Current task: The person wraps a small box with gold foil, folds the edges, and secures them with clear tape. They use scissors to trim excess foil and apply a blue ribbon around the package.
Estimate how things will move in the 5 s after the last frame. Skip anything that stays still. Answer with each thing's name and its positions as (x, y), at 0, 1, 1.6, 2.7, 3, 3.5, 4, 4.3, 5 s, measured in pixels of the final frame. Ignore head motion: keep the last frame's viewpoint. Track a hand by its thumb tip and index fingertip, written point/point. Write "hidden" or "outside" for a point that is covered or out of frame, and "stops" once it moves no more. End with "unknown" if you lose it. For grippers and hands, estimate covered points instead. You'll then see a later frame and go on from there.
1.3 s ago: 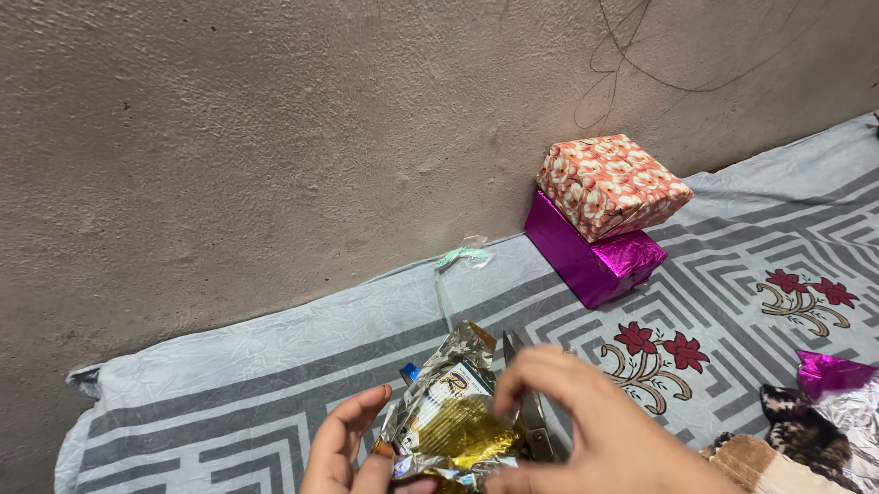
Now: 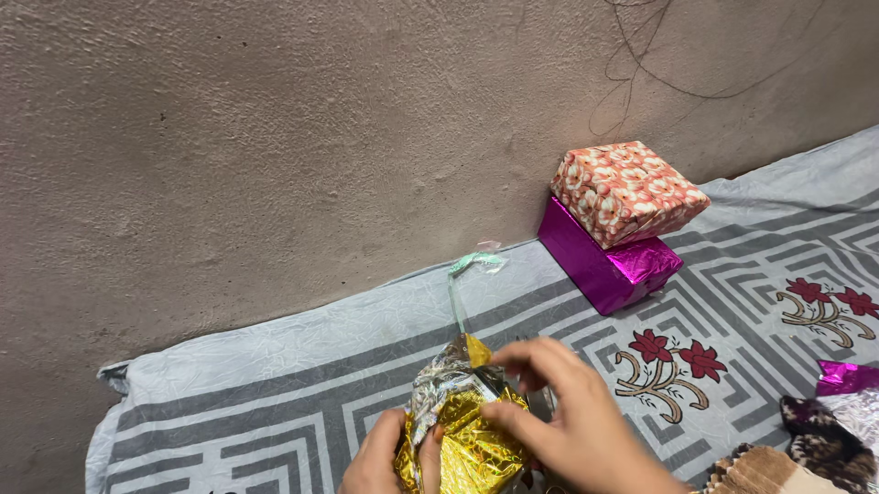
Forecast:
small box wrapped in gold foil: (463, 425) (461, 421) (446, 421) (453, 417) (446, 414) (455, 419) (450, 416) (461, 411) (458, 409)
left hand: (436, 430)/(420, 407) (432, 425)/(421, 424) (415, 418)/(404, 421) (432, 428)/(407, 413) (403, 410)/(395, 425) (415, 447)/(402, 437) (385, 434)/(371, 415) (431, 478)/(425, 403) (454, 444)/(430, 387)
right hand: (494, 412)/(499, 365) (494, 437)/(510, 426) (485, 420)/(488, 408) (469, 416)/(480, 389) (490, 404)/(488, 388) (482, 399)/(509, 382) (466, 486)/(454, 476) (470, 478)/(470, 463) (475, 446)/(488, 425)

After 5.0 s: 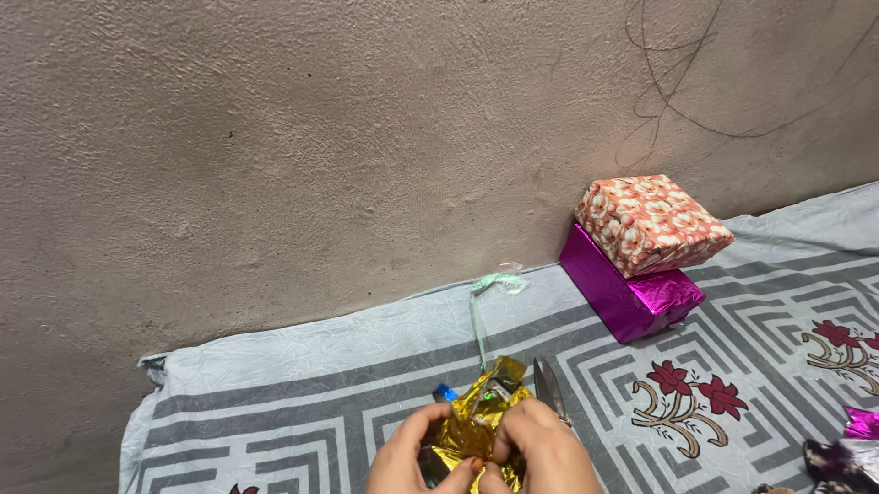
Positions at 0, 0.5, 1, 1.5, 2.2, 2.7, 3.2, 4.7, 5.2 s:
small box wrapped in gold foil: (477, 429) (484, 425) (491, 433) (488, 435) (483, 435) (495, 446) (492, 441) (489, 420) (479, 410)
left hand: (471, 464)/(449, 405) (464, 453)/(439, 399) (459, 449)/(449, 411) (460, 445)/(447, 408) (469, 451)/(446, 398) (472, 463)/(446, 406) (484, 469)/(458, 408) (503, 470)/(502, 452) (505, 439)/(502, 448)
right hand: (493, 468)/(507, 447) (520, 430)/(518, 406) (540, 418)/(551, 376) (525, 427)/(519, 413) (536, 435)/(513, 412) (531, 397)/(529, 382) (523, 408)/(519, 394) (533, 443)/(541, 433) (514, 439)/(510, 422)

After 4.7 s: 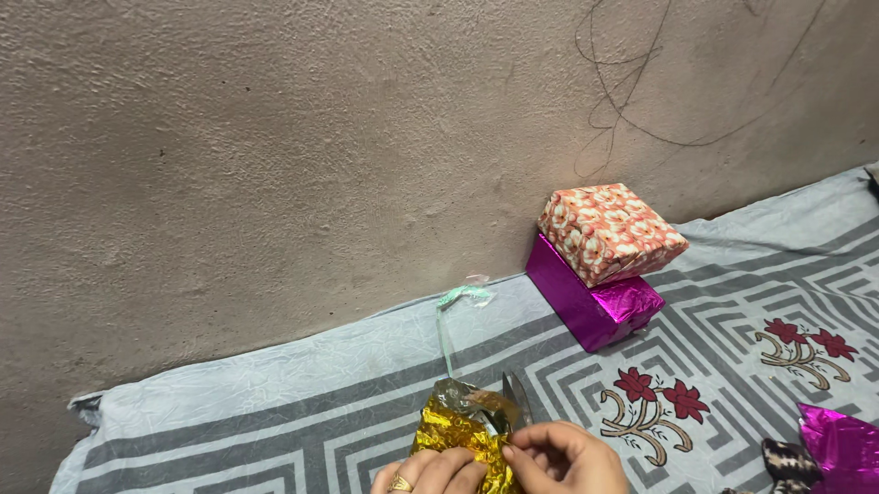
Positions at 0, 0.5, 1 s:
left hand: (478, 483)/(476, 464) (478, 451)/(476, 460) (488, 469)/(488, 457)
right hand: (508, 451)/(516, 439) (488, 449)/(484, 432) (509, 428)/(528, 377)

